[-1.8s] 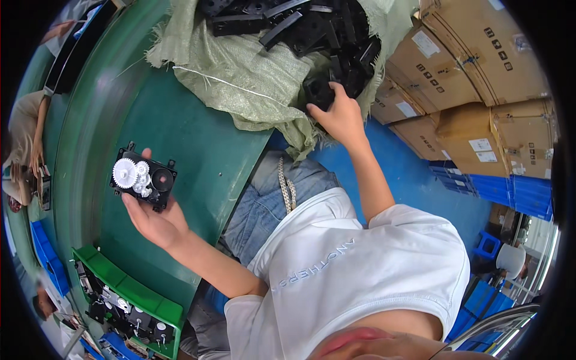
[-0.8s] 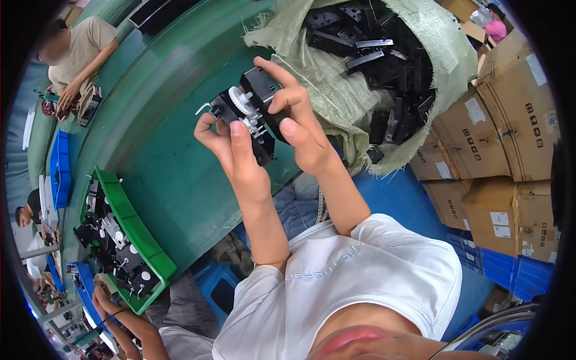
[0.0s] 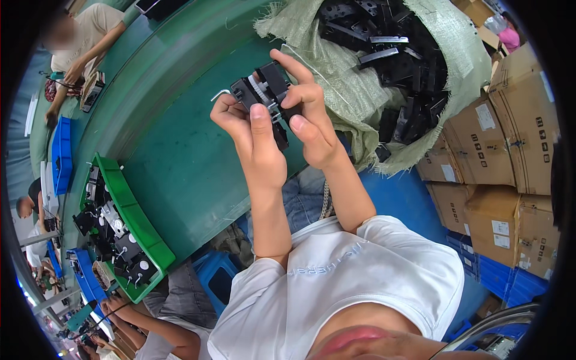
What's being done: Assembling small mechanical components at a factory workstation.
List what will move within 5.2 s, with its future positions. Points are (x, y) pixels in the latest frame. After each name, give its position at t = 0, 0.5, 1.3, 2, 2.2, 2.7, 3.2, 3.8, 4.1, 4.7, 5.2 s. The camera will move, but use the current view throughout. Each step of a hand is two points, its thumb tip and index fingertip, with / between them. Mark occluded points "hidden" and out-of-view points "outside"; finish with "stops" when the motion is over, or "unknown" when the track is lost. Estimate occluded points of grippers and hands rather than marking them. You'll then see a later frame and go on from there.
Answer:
black gearbox with white gears: (256, 103) (251, 105) (208, 129) hidden hidden hidden hidden hidden hidden hidden hidden
black plastic cover: (281, 90) (269, 92) (217, 124) hidden hidden hidden hidden hidden hidden hidden hidden
black gearbox with white gears: hidden hidden (184, 20) (184, 20) (184, 20) (208, 15) (250, 70) stops
black gearbox with white gears: hidden hidden hidden outside outside outside outside outside outside (261, 72) (242, 106)
black plastic cover: (378, 58) (378, 58) (378, 58) (378, 58) (378, 58) (378, 58) (378, 58) (378, 58) (389, 64) (360, 67) (336, 82)
left hand: (257, 108)/(238, 95) (257, 108)/(239, 100) (223, 141)/(191, 125) (104, 125)/(100, 122) (163, 49)/(147, 56) (207, 39)/(189, 27) (182, 10)/(185, 18) (185, 12)/(192, 15) (189, 13)/(200, 11) (215, 88)/(239, 52) (222, 117)/(225, 81)
right hand: (293, 122)/(280, 103) (284, 120)/(269, 100) (298, 124)/(264, 78) (277, 123)/(260, 118) (302, 128)/(288, 121) (376, 161)/(371, 147) (395, 145)/(390, 127) (363, 68)/(387, 55) (372, 74)/(396, 61) (370, 79)/(363, 42) (362, 81)/(313, 47)

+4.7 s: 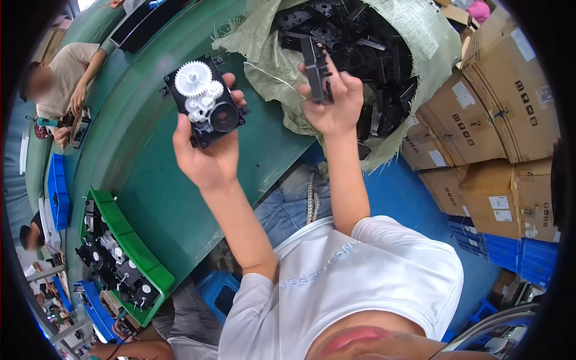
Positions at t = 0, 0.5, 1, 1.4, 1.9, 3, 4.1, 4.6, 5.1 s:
black gearbox with white gears: (218, 91) (218, 91) (218, 91) (218, 91) (218, 91) (218, 91) (218, 91) (219, 99) (220, 105)
black gearbox with white gears: (203, 99) (200, 130) (220, 122) (227, 116) (238, 108) (302, 110) hidden hidden hidden
black plastic cover: (316, 70) (291, 90) (250, 115) (251, 113) (259, 109) (295, 125) hidden hidden hidden
left hand: (182, 115)/(201, 77) (193, 141)/(193, 107) (226, 132)/(209, 114) (233, 131)/(214, 111) (244, 126)/(225, 110) (285, 147)/(278, 120) (174, 122)/(173, 108) (201, 91)/(209, 92) (204, 99)/(208, 106)
right hand: (330, 80)/(320, 44) (320, 83)/(269, 59) (257, 118)/(239, 82) (258, 115)/(236, 85) (263, 100)/(243, 81) (322, 88)/(298, 85) (320, 86)/(309, 78) (371, 138)/(376, 138) (368, 136)/(374, 139)

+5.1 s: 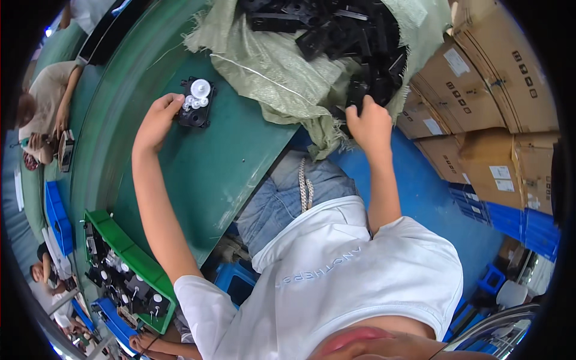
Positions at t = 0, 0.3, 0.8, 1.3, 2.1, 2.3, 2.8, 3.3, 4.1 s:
black gearbox with white gears: (195, 102) (183, 98) (195, 118) (191, 119) (200, 116) (199, 112) (168, 182) (143, 339) hidden
black plastic cover: (357, 94) (344, 72) (254, 76) (223, 99) (227, 105) (230, 104) (182, 161) (148, 333) hidden
left hand: (178, 98)/(184, 103) (170, 102)/(182, 98) (189, 121)/(187, 91) (204, 116)/(177, 97) (214, 116)/(182, 99) (218, 119)/(184, 101) (209, 166)/(190, 156) (143, 330)/(146, 337) (112, 267)/(115, 276)
right hand: (357, 111)/(365, 114) (356, 83)/(346, 62) (265, 73)/(234, 66) (225, 96)/(206, 88) (231, 91)/(205, 97) (230, 92)/(202, 99) (215, 122)/(184, 122) (201, 114)/(181, 131) (215, 125)/(200, 129)

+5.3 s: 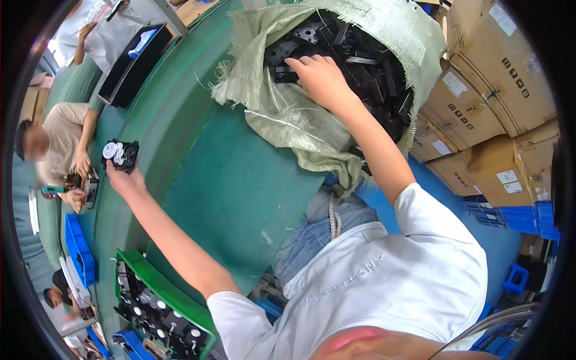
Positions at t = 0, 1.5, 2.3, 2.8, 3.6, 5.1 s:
black gearbox with white gears: (120, 156) (191, 238) (213, 223) (222, 203) (230, 182) (177, 348)
black plastic cover: (287, 74) (244, 182) (224, 205) (235, 192) (241, 181) (189, 328)
left hand: (111, 158)/(117, 144) (182, 249)/(177, 222) (208, 227)/(188, 214) (215, 211)/(195, 198) (234, 193)/(208, 181) (201, 338)/(177, 329)
right hand: (304, 77)/(294, 61) (257, 174)/(238, 170) (225, 202)/(200, 181) (234, 189)/(209, 171) (246, 175)/(220, 153) (255, 150)/(241, 156)

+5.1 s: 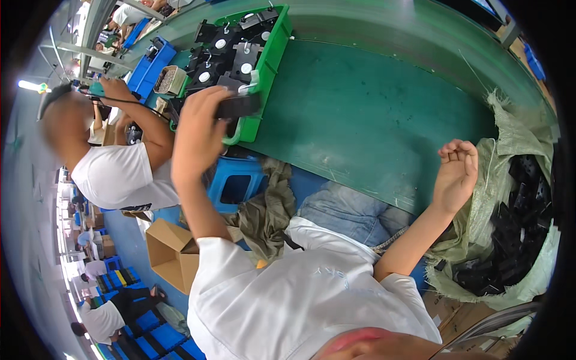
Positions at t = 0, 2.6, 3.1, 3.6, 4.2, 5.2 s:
black gearbox with white gears: hidden hidden hidden hidden (450, 50) (417, 94)
left hand: (227, 127)/(233, 95) (281, 21)/(284, 21) (279, 29)/(278, 29) (295, 24)/(296, 23) (409, 35)/(407, 19) (411, 68)/(412, 76)

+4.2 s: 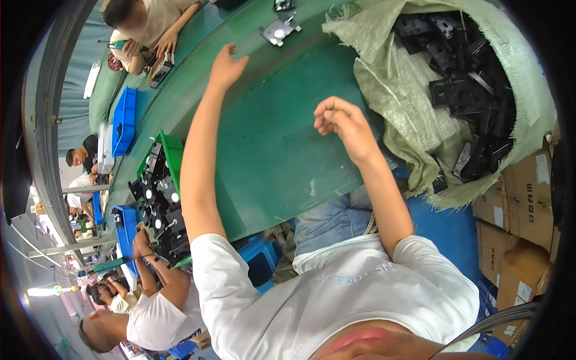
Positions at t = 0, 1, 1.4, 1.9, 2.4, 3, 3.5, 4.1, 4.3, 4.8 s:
black gearbox with white gears: (280, 31) (282, 100) stops
black gearbox with white gears: (284, 5) (284, 5) (284, 5) (249, 22) outside (339, 85) (303, 124) (312, 119) (319, 120) (320, 115)
black plastic cover: (449, 93) (449, 93) (449, 93) (449, 93) (439, 89) (457, 60) (331, 108) (334, 115) (339, 116) (337, 112)
left hand: (245, 59)/(235, 49) (264, 85)/(273, 87) (218, 38)/(223, 36) (210, 39)/(214, 42) (210, 17)/(223, 13) (301, 104)/(306, 74) (292, 130)/(280, 94) (304, 125)/(293, 93) (311, 123)/(298, 91) (306, 125)/(297, 90)
right hand: (327, 115)/(316, 117) (345, 107)/(335, 108) (352, 103)/(341, 103) (345, 105)/(335, 104) (445, 99)/(439, 76) (452, 72)/(449, 49) (342, 112)/(327, 74) (333, 119)/(320, 82) (343, 113)/(328, 80) (342, 111)/(329, 78)

